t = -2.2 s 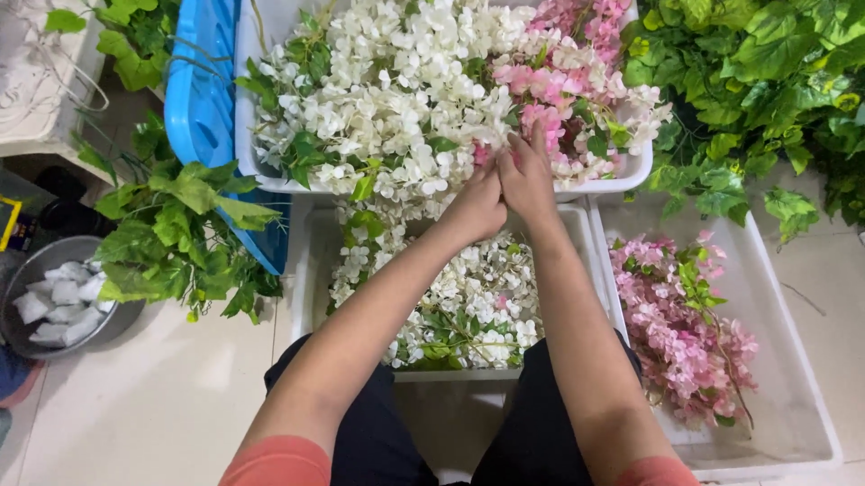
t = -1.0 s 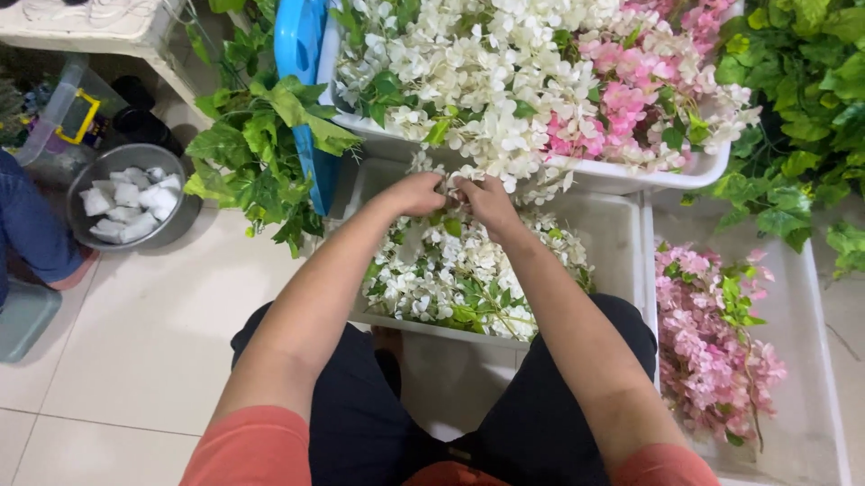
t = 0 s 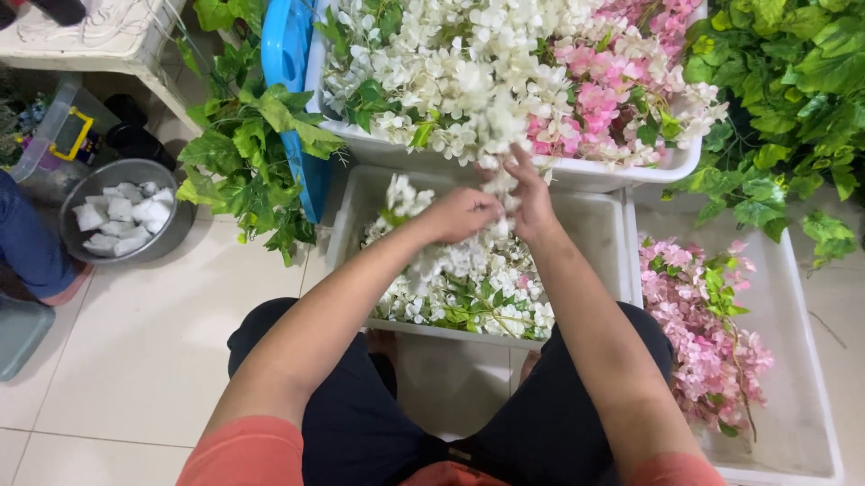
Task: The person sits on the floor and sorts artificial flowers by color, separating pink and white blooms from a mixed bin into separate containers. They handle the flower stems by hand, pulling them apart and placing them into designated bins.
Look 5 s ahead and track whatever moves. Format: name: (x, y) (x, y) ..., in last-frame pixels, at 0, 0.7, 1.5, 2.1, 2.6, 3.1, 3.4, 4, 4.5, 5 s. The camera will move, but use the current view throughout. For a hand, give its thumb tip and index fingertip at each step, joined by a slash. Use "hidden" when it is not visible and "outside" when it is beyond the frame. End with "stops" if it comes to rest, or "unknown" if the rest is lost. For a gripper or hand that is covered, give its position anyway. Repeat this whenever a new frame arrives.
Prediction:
white artificial flower spray with long stem and green leaves: (466, 229) (470, 242) (485, 260) (471, 208) (491, 207) (600, 150) (595, 165) (597, 175) (592, 170) (514, 236)
left hand: (498, 216)/(499, 224) (497, 213)/(491, 226) (479, 309)/(480, 310) (459, 122)/(470, 123) (485, 112)/(493, 106) (469, 148)/(463, 121) (507, 252)/(502, 214) (526, 244)/(519, 223) (472, 182)/(486, 159) (465, 203)/(487, 170)
right hand: (512, 162)/(521, 144) (505, 160)/(494, 167) (535, 142)/(529, 134) (547, 147)/(481, 169) (464, 227)/(452, 203) (616, 150)/(600, 142) (648, 139)/(607, 136) (699, 153)/(669, 147) (662, 179)/(664, 192) (576, 210)/(578, 203)

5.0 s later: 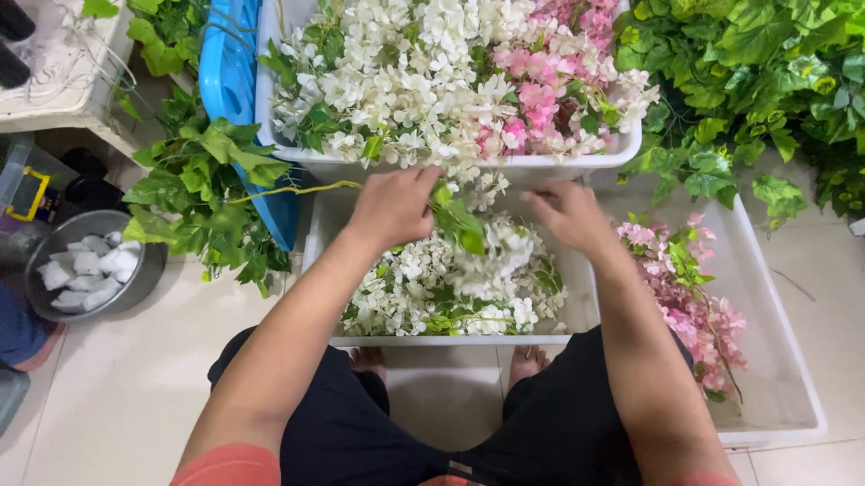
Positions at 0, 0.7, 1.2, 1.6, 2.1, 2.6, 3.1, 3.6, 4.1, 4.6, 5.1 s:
white artificial flower spray with long stem and green leaves: (470, 232) (480, 236) (432, 233) (426, 224) (424, 217) (450, 202) (487, 189) (494, 175) (449, 205) (445, 208) (458, 216)
left hand: (419, 207)/(436, 173) (479, 197)/(455, 215) (420, 160)/(438, 159) (413, 160)/(431, 158) (414, 161)/(432, 160) (416, 164)/(435, 164) (479, 221)/(465, 185) (458, 205)/(460, 194) (446, 188)/(447, 181) (432, 175)/(432, 172) (464, 202)/(463, 197)
right hand: (525, 200)/(529, 194) (486, 200)/(467, 200) (472, 212)/(453, 199) (489, 180)/(500, 179) (518, 162)/(511, 163) (550, 145)/(546, 157) (575, 141)/(563, 135) (619, 131)/(610, 128) (465, 200)/(465, 182) (475, 244)/(492, 223) (490, 199)/(479, 194)

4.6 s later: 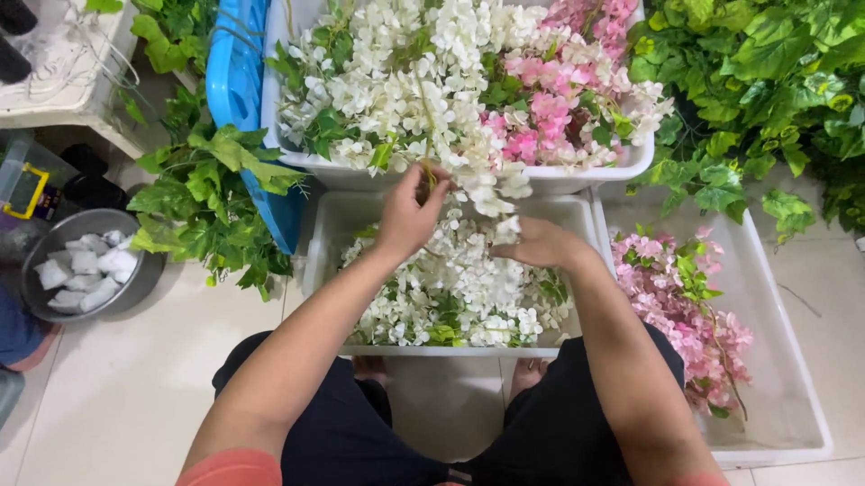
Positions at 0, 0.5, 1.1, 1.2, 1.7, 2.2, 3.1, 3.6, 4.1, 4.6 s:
white artificial flower spray with long stem and green leaves: (459, 216) (473, 224) (461, 233) (456, 235) (489, 248) (494, 242) (465, 254) (463, 238) (471, 240) (477, 241)
left hand: (448, 183)/(448, 179) (479, 211)/(479, 206) (449, 179)/(462, 169) (449, 174)/(462, 170) (506, 233)/(496, 253) (503, 213)/(503, 242) (485, 189)/(495, 183) (460, 172)/(474, 161) (476, 188)/(486, 164) (475, 189)/(492, 192)
right hand: (489, 253)/(506, 232) (506, 208)/(495, 203) (491, 197)/(477, 213) (481, 203)/(475, 233) (534, 167)/(497, 176) (559, 164)/(548, 164) (494, 194)/(467, 217) (493, 183)/(488, 179) stops

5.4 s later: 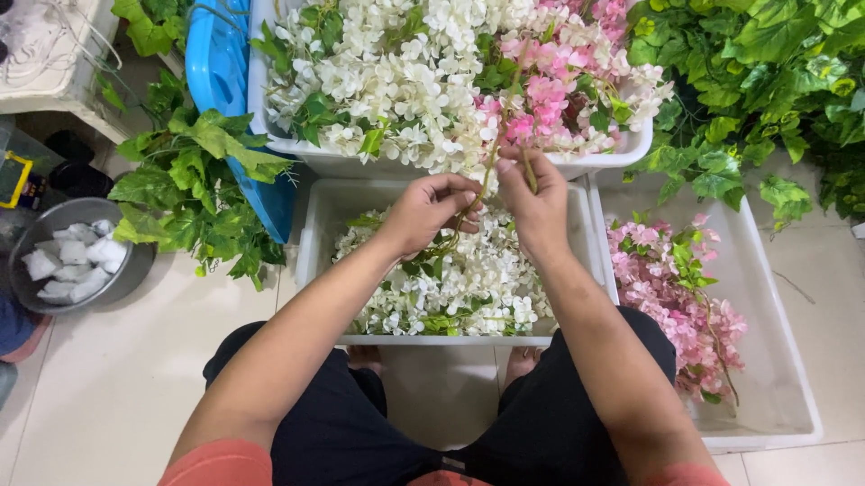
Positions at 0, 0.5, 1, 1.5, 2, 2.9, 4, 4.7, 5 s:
white artificial flower spray with long stem and green leaves: (466, 236) (468, 244) (468, 245) (466, 233) (450, 233) (435, 235) (435, 234) (457, 227) (453, 233)
left hand: (472, 195)/(478, 189) (472, 205)/(475, 198) (480, 204)/(487, 205) (466, 184)/(464, 191) (467, 185)/(462, 188) (469, 184)/(463, 188) (467, 180)/(465, 181) (469, 173)/(469, 164) (459, 167)/(463, 157)
right hand: (503, 160)/(503, 151) (492, 176)/(488, 177) (493, 173)/(489, 173) (487, 189)/(494, 221) (484, 191)/(490, 224) (483, 187)/(489, 224) (482, 184)/(488, 217) (470, 193)/(467, 191) (472, 189)/(469, 187)

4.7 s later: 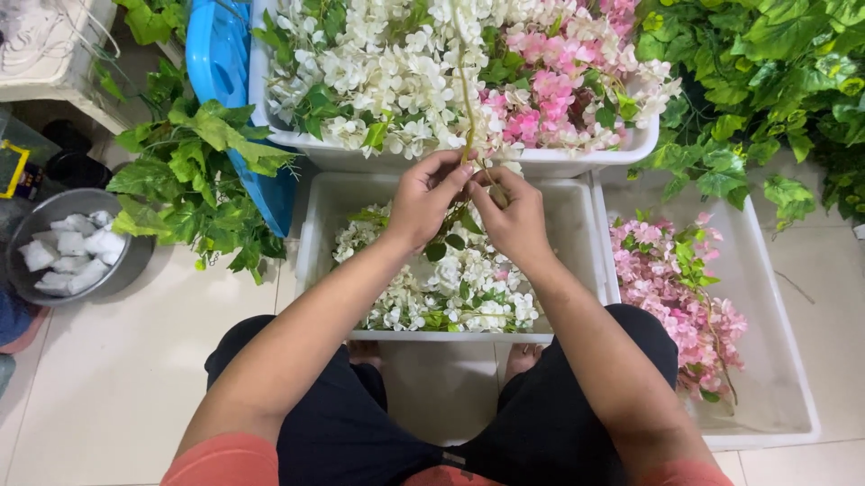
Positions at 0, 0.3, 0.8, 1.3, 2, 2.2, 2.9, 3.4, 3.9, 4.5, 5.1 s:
white artificial flower spray with long stem and green leaves: (459, 223) (456, 229) (465, 236) (459, 235) (456, 237) (458, 237) (466, 236) (475, 235) (461, 228) (460, 234) (469, 240)
left hand: (472, 168)/(473, 159) (462, 162)/(466, 152) (458, 160)/(466, 154) (456, 162)/(465, 157) (462, 171)/(475, 168) (462, 175)/(476, 173) (480, 188)/(490, 181) (494, 205)/(503, 209) (463, 169)/(475, 181) (476, 192)/(483, 208) (488, 210)/(492, 231)
right hand: (474, 188)/(471, 186) (476, 185)/(472, 183) (480, 177)/(478, 181) (488, 177)/(484, 179) (487, 174)/(481, 173) (487, 177)/(481, 174) (491, 182)/(489, 193) (508, 171)/(510, 141) (488, 184)/(480, 175) (481, 182)/(507, 166) (517, 167)/(501, 160)

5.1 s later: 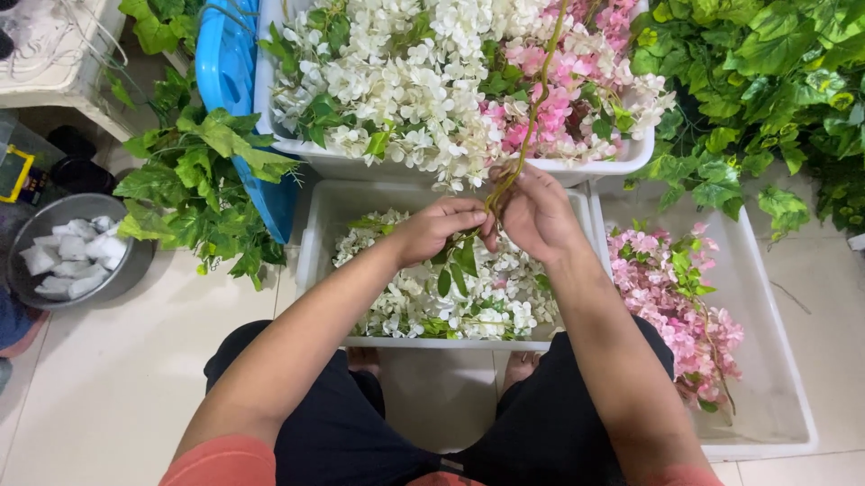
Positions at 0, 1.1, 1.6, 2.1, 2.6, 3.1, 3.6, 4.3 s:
white artificial flower spray with long stem and green leaves: (469, 246) (480, 249) (486, 240) (491, 242) (489, 243) (454, 238) (468, 258) (472, 259)
left hand: (488, 217)/(492, 237) (483, 213)/(488, 235) (477, 210)/(481, 211) (485, 197)/(490, 208) (482, 190)/(488, 198) (477, 193)/(485, 200) (485, 196)/(508, 206) (483, 186)/(500, 194)
right hand: (516, 176)/(501, 169) (521, 167)/(523, 169) (526, 162)/(520, 152) (522, 159)/(513, 164) (526, 162)/(505, 175) (507, 174)/(498, 143) (521, 166)/(507, 144) (530, 160)/(520, 132)

